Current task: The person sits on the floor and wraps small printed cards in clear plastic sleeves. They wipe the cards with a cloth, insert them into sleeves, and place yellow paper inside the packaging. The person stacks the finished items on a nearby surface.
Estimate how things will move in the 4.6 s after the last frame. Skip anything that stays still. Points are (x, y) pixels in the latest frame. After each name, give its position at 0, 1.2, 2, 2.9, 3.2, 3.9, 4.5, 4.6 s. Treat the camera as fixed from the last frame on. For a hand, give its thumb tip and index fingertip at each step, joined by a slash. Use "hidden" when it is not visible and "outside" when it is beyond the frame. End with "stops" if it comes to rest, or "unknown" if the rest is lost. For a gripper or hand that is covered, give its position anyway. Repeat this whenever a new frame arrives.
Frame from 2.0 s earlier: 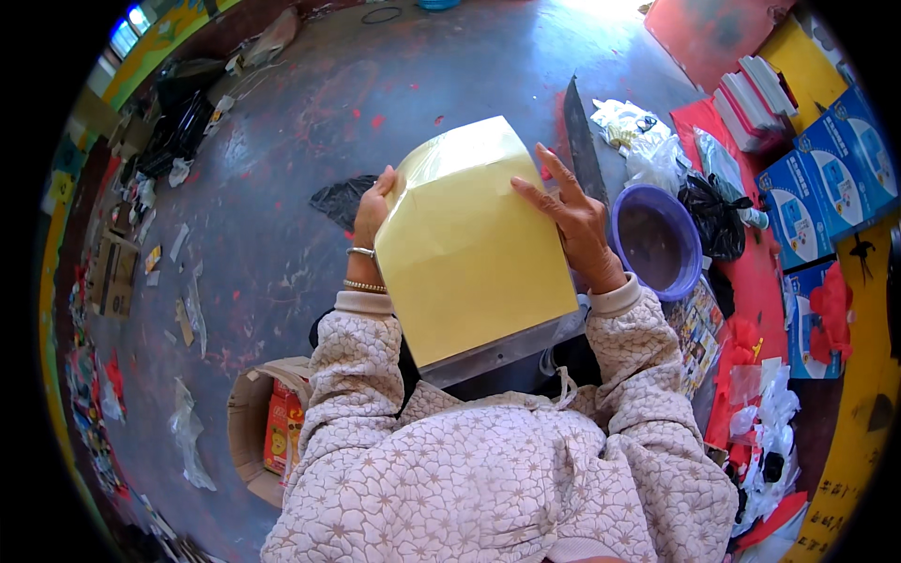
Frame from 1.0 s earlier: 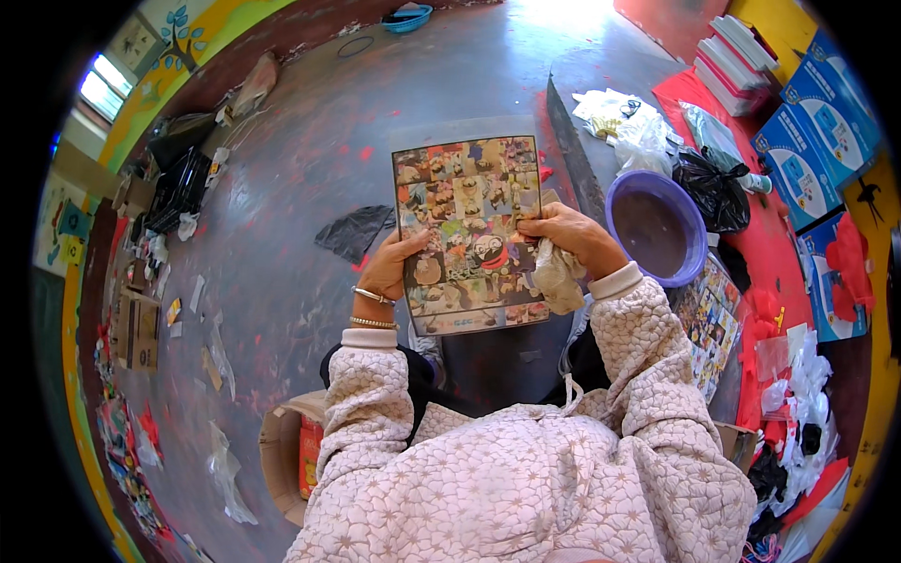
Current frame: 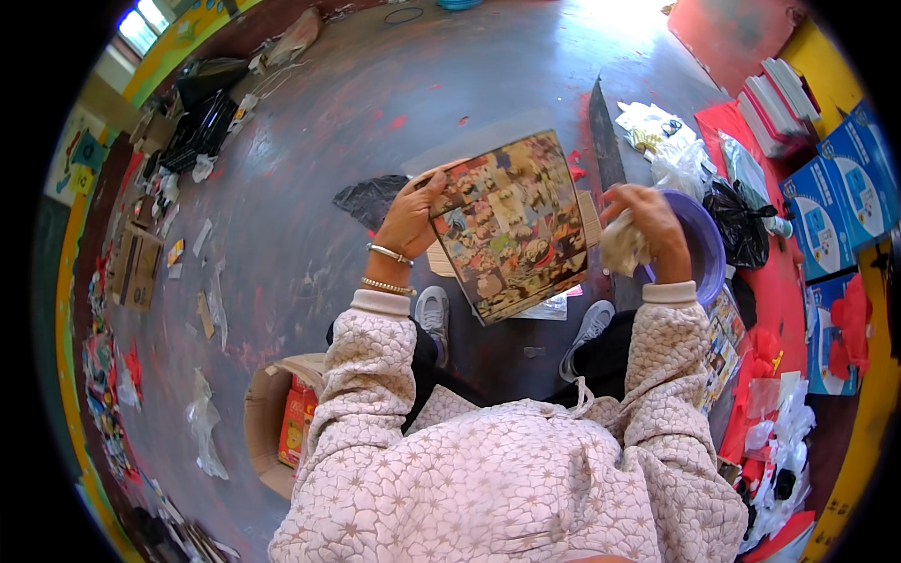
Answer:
colorful sticker sheet with yellow back in clear sleeve: (510, 225) (525, 251) (515, 252) (507, 234) (483, 216) (498, 241) (473, 195) (471, 197)
crumpled off-white cloth: (621, 243) (603, 166) (532, 201) (574, 202) (647, 195) (524, 192) (638, 188) (638, 181)
left hand: (438, 173)/(459, 169) (488, 194)/(504, 193) (496, 196)/(501, 194) (445, 170)/(450, 178) (409, 161)/(421, 171) (479, 177)/(476, 181) (401, 152)/(414, 166) (409, 152)/(420, 166)
right hand: (612, 191)/(607, 205) (615, 155)/(616, 151) (529, 215)/(521, 179) (577, 208)/(575, 184) (657, 171)/(656, 162) (528, 196)/(533, 175) (657, 170)/(657, 161) (666, 165)/(667, 154)

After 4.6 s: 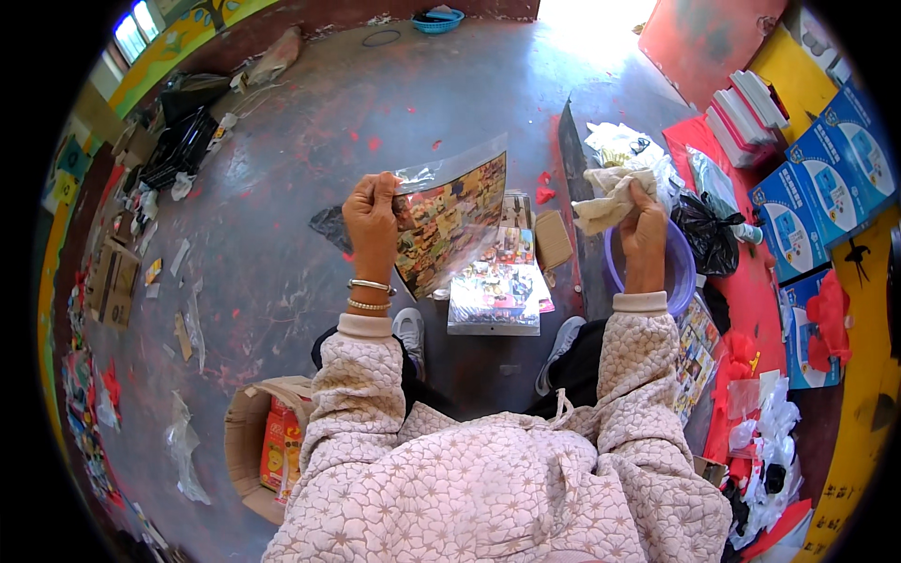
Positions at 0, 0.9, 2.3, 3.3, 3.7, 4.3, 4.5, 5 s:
colorful sticker sheet with yellow back in clear sleeve: (448, 218) (469, 244) (480, 250) (442, 210) (454, 218) (472, 227) (464, 237) (562, 227)
crumpled off-white cloth: (607, 198) (633, 206) (535, 211) (543, 249) (510, 301) (517, 281) stops
left hand: (389, 174)/(399, 188) (417, 176)/(425, 192) (494, 236)/(499, 228) (423, 185)/(426, 181) (423, 184)/(426, 182) (450, 189)/(448, 187) (462, 207)/(457, 207) (440, 203)/(440, 206)
right hand: (633, 182)/(634, 171) (633, 187)/(632, 181) (530, 201)/(518, 165) (554, 209)/(551, 218) (496, 284)/(514, 271) (580, 212)/(577, 216) (543, 183)/(541, 166) (647, 180)/(645, 182)

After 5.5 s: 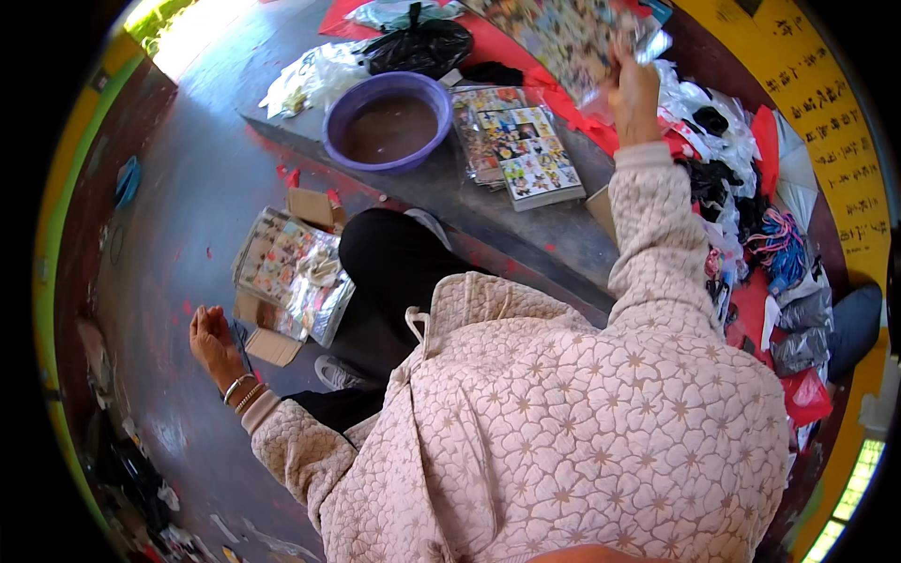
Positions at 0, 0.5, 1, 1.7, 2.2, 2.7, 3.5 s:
colorful sticker sheet with yellow back in clear sleeve: (570, 35) (540, 141) (527, 152) (522, 151) (526, 155) (527, 139) (556, 47)
stack of sleeved sticker sheets: (532, 156) (532, 156) (532, 156) (532, 156) (531, 175) (531, 145) (556, 56)
left hand: (198, 312)/(201, 310) (221, 307)/(223, 306) (231, 299)/(234, 298) (229, 306)/(232, 305) (231, 299)/(236, 300) (235, 300)/(236, 299) (226, 300)/(228, 295)
right hand: (608, 42)/(606, 43) (575, 161)/(572, 161) (554, 179)/(555, 176) (548, 184)/(548, 181) (547, 195)/(553, 206) (549, 155)/(543, 161) (580, 104)/(578, 102)

